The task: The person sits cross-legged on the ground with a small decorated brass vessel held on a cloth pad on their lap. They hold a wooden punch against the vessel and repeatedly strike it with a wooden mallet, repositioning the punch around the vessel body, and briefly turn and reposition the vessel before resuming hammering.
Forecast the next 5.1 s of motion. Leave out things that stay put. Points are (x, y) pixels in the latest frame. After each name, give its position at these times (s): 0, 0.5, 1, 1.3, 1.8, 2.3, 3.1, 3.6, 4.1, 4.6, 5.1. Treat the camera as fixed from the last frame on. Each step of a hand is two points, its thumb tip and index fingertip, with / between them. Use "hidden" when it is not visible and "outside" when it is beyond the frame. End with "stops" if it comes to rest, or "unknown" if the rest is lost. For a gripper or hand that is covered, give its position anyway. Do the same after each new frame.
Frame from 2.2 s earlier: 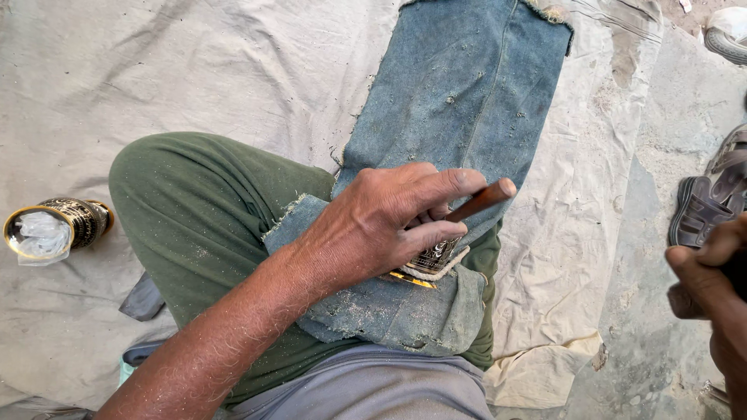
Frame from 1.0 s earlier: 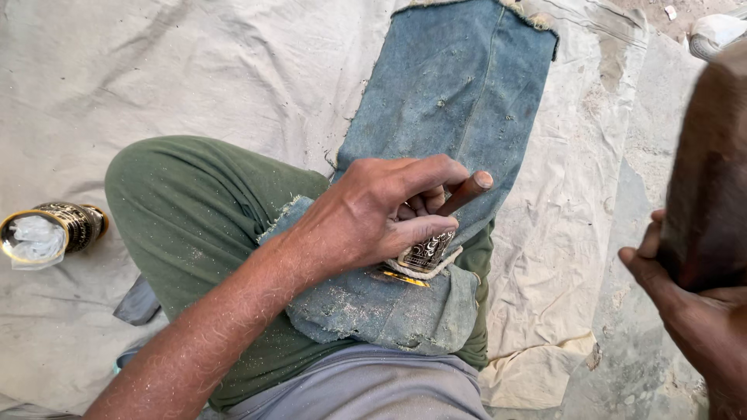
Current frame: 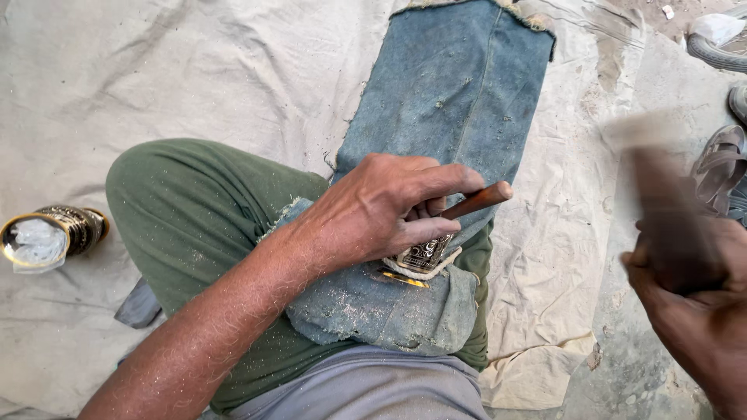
brown wooden punch: (473, 203) (467, 196) (468, 194) (467, 192) (460, 190) (462, 187) (453, 188) (457, 186) (422, 178) (432, 180) (449, 190)
flat dark wooden mallet: (668, 210) (671, 181) (711, 248) (711, 247) (630, 173) (720, 228) (715, 177) (729, 212) (591, 169) (700, 146) (714, 136)
left hand: (456, 231)/(487, 181) (453, 227)/(477, 171) (452, 225)/(474, 170) (453, 223)/(474, 167) (450, 223)/(467, 164) (450, 218)/(469, 162) (448, 218)/(461, 158) (447, 219)/(458, 158) (436, 212)/(430, 148) (436, 217)/(439, 159) (447, 227)/(451, 177)
right hand: (655, 258)/(660, 239) (641, 244)/(660, 218) (646, 229)/(656, 197) (651, 230)/(667, 200) (641, 235)/(659, 204) (657, 210)/(697, 166) (656, 211)/(675, 184) (659, 205)/(668, 170) (670, 232)/(673, 201) (608, 235)/(633, 206) (615, 192)/(617, 160)

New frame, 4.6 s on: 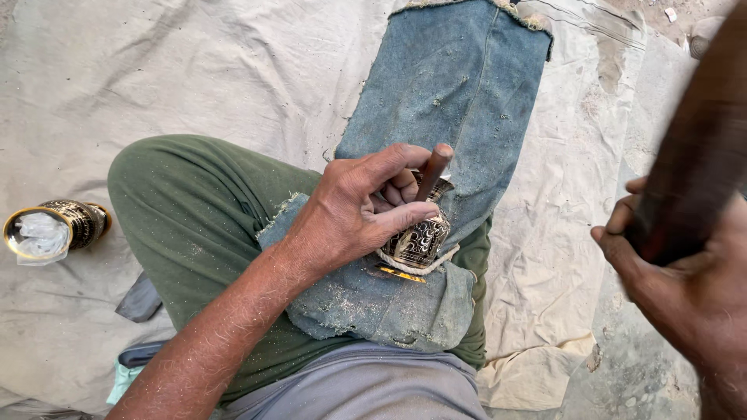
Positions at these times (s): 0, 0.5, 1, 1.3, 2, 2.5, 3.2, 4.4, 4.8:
brown wooden punch: (430, 177) (447, 188) (452, 197) (455, 197) (461, 209) (455, 208) (468, 187) (442, 201) (461, 232)
flat dark wooden mallet: (698, 146) (711, 135) (711, 245) (601, 196) (585, 213) (707, 250) (691, 187) (628, 223) (704, 234)
left hand: (433, 214)/(437, 157) (444, 224)/(449, 175) (447, 230)/(456, 179) (443, 230)/(470, 174) (444, 240)/(473, 192) (444, 234)/(465, 185) (449, 224)/(484, 168) (436, 239)/(460, 184) (445, 251)/(475, 216)
right hand: (606, 234)/(631, 206) (613, 191)/(615, 159) (636, 235)/(664, 225) (615, 256)/(637, 237) (611, 245)/(632, 226) (624, 239)/(656, 217) (598, 249)/(614, 242) (611, 266)/(634, 249) (629, 274)/(658, 251)

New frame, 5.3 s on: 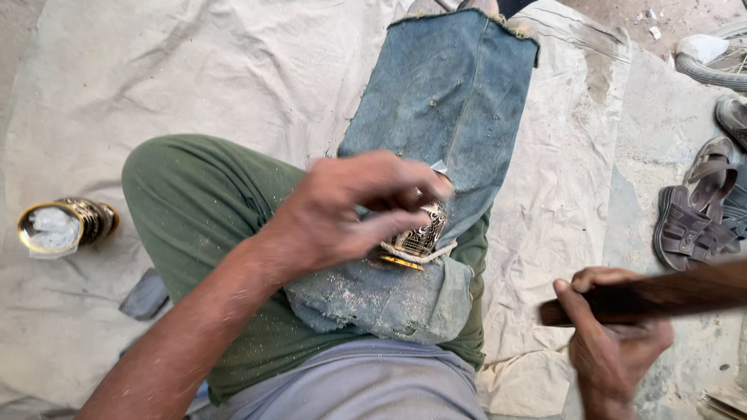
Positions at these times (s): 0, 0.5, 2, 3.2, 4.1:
brown wooden punch: (427, 196) (457, 163) hidden (414, 218) (340, 191)
flat dark wooden mallet: (665, 295) (461, 273) (454, 242) (569, 283) (464, 232)
engraved brass vessel: (418, 231) (418, 231) (418, 231) (418, 231) (400, 221)
left hand: (425, 218)/(445, 182) (446, 185)/(441, 170) (244, 161)/(238, 146) (405, 247)/(426, 201) (340, 220)/(349, 180)
right hand: (558, 285)/(588, 275) (438, 286)/(442, 272) (446, 245)/(432, 249) (485, 320)/(502, 281) (405, 298)/(417, 261)

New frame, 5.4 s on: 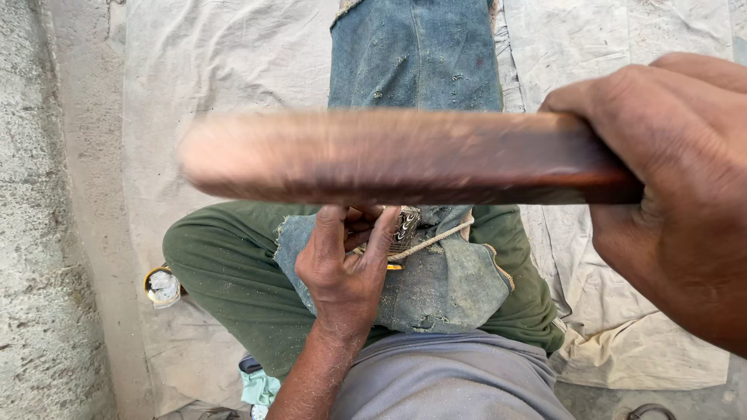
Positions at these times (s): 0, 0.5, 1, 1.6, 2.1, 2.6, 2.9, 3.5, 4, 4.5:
brown wooden punch: hidden (364, 200) (360, 194) (359, 193) (358, 188) (359, 188) (357, 190) (369, 188) (348, 196) (369, 186)
flat dark wooden mallet: (432, 157) (412, 128) (473, 154) (452, 73) (413, 77) (465, 131) (478, 132) (413, 98) (507, 118) (396, 187)
left hand: (395, 213)/(366, 199) (392, 211)/(357, 178) (389, 207)/(359, 175) (386, 205)/(351, 170) (382, 202)/(348, 166) (385, 204)/(351, 167) (383, 203)/(351, 168) (391, 204)/(365, 170) (382, 203)/(346, 169) (376, 224)/(349, 214)
right hand: (607, 182)/(564, 113) (610, 173)/(575, 120) (610, 185)/(574, 116) (559, 156)/(568, 84) (591, 152)/(589, 107) (603, 166)/(586, 120) (600, 163)/(582, 109) (578, 170)/(579, 124) (611, 160)/(602, 109) (565, 177)/(546, 120)

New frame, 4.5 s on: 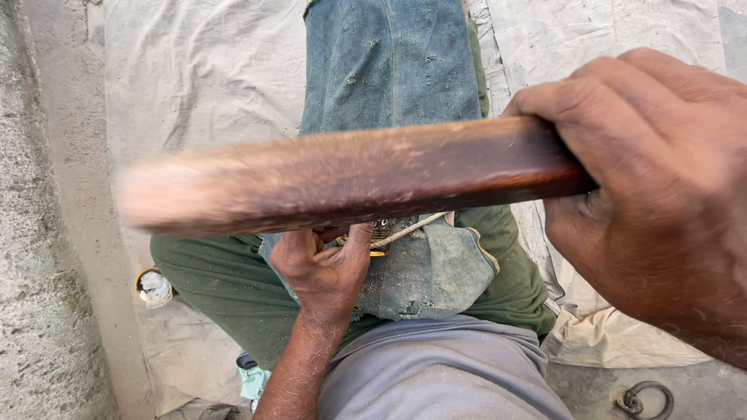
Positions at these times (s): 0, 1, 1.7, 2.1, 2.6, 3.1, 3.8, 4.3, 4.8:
brown wooden punch: (353, 176) (396, 153) (422, 174) (413, 163) (422, 165) (408, 155) (419, 164) (415, 158) (404, 157)
flat dark wooden mallet: (373, 175) (641, 98) (666, 193) (602, 151) (693, 141) (646, 154) (627, 50) (622, 37) (605, 31)
left hand: (364, 215)/(336, 206) (399, 193)/(401, 128) (409, 211)/(430, 153) (407, 205)/(422, 147) (411, 210)/(439, 142) (406, 197)/(417, 133) (414, 202)/(417, 141) (411, 201)/(412, 140) (408, 195)/(402, 131)
right hand: (543, 156)/(518, 97) (562, 204)/(589, 162) (569, 224)/(606, 234) (579, 239)/(604, 229) (603, 236)/(627, 213) (609, 260)/(645, 246) (609, 153)/(599, 118) (592, 156)/(589, 117) (562, 148)/(563, 102)

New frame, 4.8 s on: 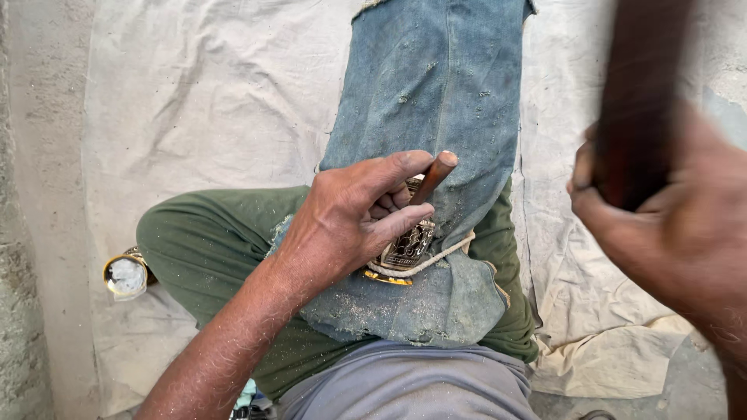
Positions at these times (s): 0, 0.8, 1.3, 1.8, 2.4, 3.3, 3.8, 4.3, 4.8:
brown wooden punch: (430, 181) (420, 176) (420, 175) (421, 176) (415, 175) (425, 179) (445, 229) (478, 253) (478, 260)
flat dark wooden mallet: (640, 99) (471, 116) (572, 91) (513, 98) (550, 154) (703, 179) (580, 241) (658, 321) (621, 322)
left hand: (426, 219)/(434, 156) (421, 214)/(418, 150) (420, 214)/(415, 154) (423, 216)/(418, 153) (421, 210)/(414, 152) (426, 219)/(422, 159) (434, 258)/(463, 212) (453, 250)/(477, 237) (443, 267)/(495, 250)
right hand: (578, 197)/(586, 155) (554, 171)/(555, 135) (554, 178)/(554, 134) (593, 182)/(600, 143) (628, 197)/(631, 155) (612, 173)/(636, 150) (530, 279)/(552, 245) (533, 343)/(563, 318) (551, 336)/(569, 335)

